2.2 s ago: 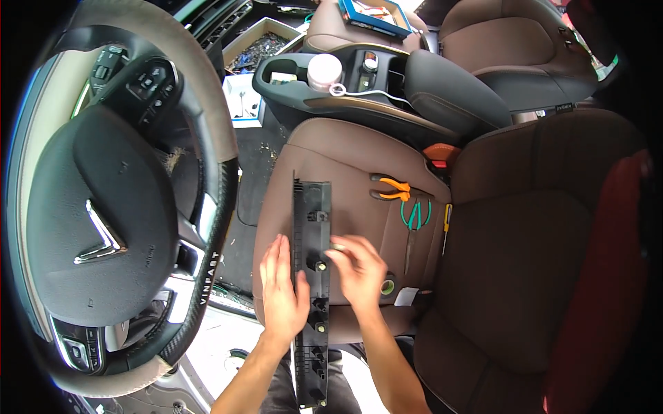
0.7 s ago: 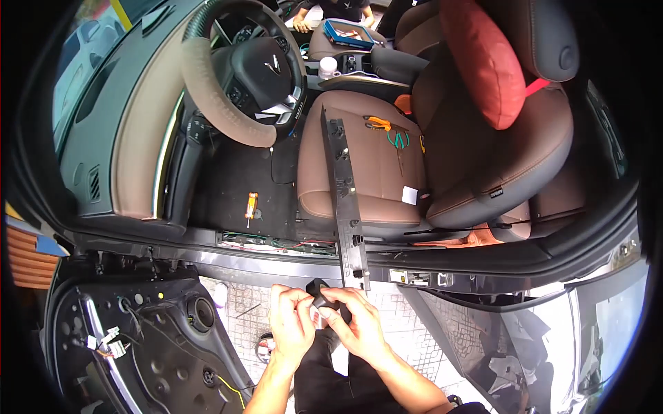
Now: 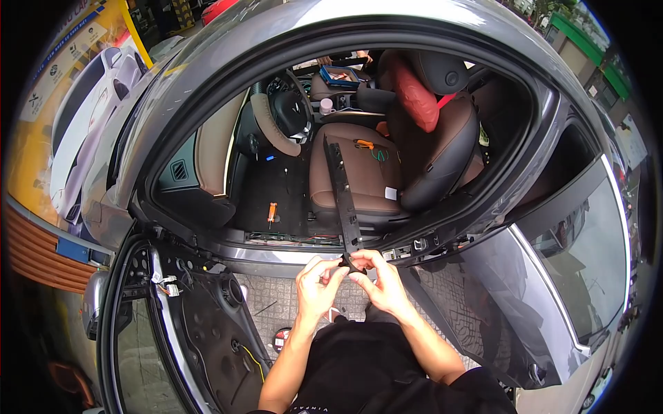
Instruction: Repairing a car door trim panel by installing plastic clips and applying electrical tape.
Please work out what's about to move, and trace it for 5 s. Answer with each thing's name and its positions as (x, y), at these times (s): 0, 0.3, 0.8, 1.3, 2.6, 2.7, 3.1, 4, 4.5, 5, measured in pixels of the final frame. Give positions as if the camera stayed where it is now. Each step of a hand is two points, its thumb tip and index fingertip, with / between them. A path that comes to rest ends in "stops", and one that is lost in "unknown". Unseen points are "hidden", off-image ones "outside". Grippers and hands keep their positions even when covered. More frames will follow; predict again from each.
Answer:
black electrical tape roll: (351, 263) (363, 258) (397, 249) (409, 235) (425, 325) (426, 328) (422, 335) (408, 304) (405, 290) (409, 307)
small plastic trim clip: (345, 248) (355, 250) (372, 254) (401, 227) hidden hidden hidden hidden (401, 281) (408, 301)
left hand: (346, 271)/(341, 261) (358, 267)/(355, 266) (373, 256)/(372, 236) (400, 228)/(401, 222) (422, 303)/(421, 302) (424, 305)/(422, 306) (420, 319)/(417, 320) (410, 293)/(410, 290) (400, 286)/(405, 279) (407, 294)/(411, 301)
right hand: (352, 277)/(355, 255) (363, 271)/(362, 253) (400, 249)/(397, 247) (415, 233)/(413, 235) (428, 319)/(429, 319) (429, 322)/(431, 322) (421, 340)/(428, 332) (405, 305)/(411, 302) (403, 290)/(410, 286) (406, 310)/(414, 308)

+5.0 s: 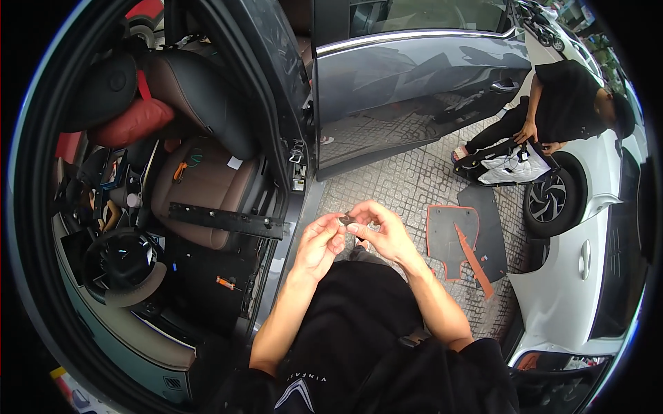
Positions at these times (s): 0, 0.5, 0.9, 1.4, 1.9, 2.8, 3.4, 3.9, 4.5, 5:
black electrical tape roll: (348, 220) (352, 215) (353, 215) (361, 215) (367, 215) (302, 220) (278, 193) (223, 175) stops
small plastic trim clip: (340, 220) hidden hidden hidden hidden hidden (241, 247) (192, 226) (176, 207) (187, 200)
left hand: (332, 220)/(342, 216) (339, 213)/(344, 222) (340, 214)/(340, 209) (333, 214)/(339, 212) (346, 206)/(345, 205) (274, 227)/(277, 227) (239, 246)/(236, 240) (192, 228)/(190, 230) (174, 212)/(176, 206) (180, 217)/(165, 221)
right hand: (349, 229)/(351, 217) (346, 227)/(343, 211) (347, 223)/(348, 214) (345, 219)/(346, 212) (354, 212)/(354, 206) (298, 235)/(284, 218) (279, 199)/(269, 189) (217, 180)/(213, 173) (179, 210)/(175, 205) (189, 202)/(187, 199)

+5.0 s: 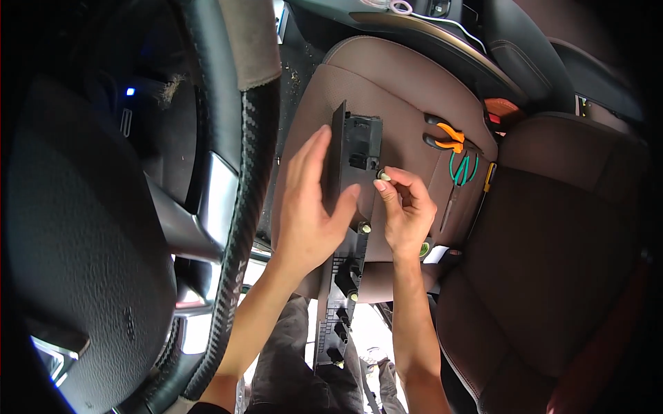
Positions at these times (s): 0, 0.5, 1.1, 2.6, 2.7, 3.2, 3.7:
small plastic trim clip: (383, 176) (373, 172) (376, 162) hidden hidden hidden hidden
long black plastic trim panel: (349, 248) (348, 251) (349, 258) (339, 265) stops
left hand: (340, 188)/(327, 130) (340, 188)/(328, 127) (343, 189)/(336, 129) (268, 382)/(250, 362) (265, 383)/(247, 363) (238, 366)/(235, 357) (215, 377)/(209, 358)
right hand: (377, 184)/(386, 176) (370, 177)/(380, 173) (370, 163)/(375, 157) (332, 400)/(337, 392) (331, 399)/(338, 389) (346, 396)/(349, 386) outside

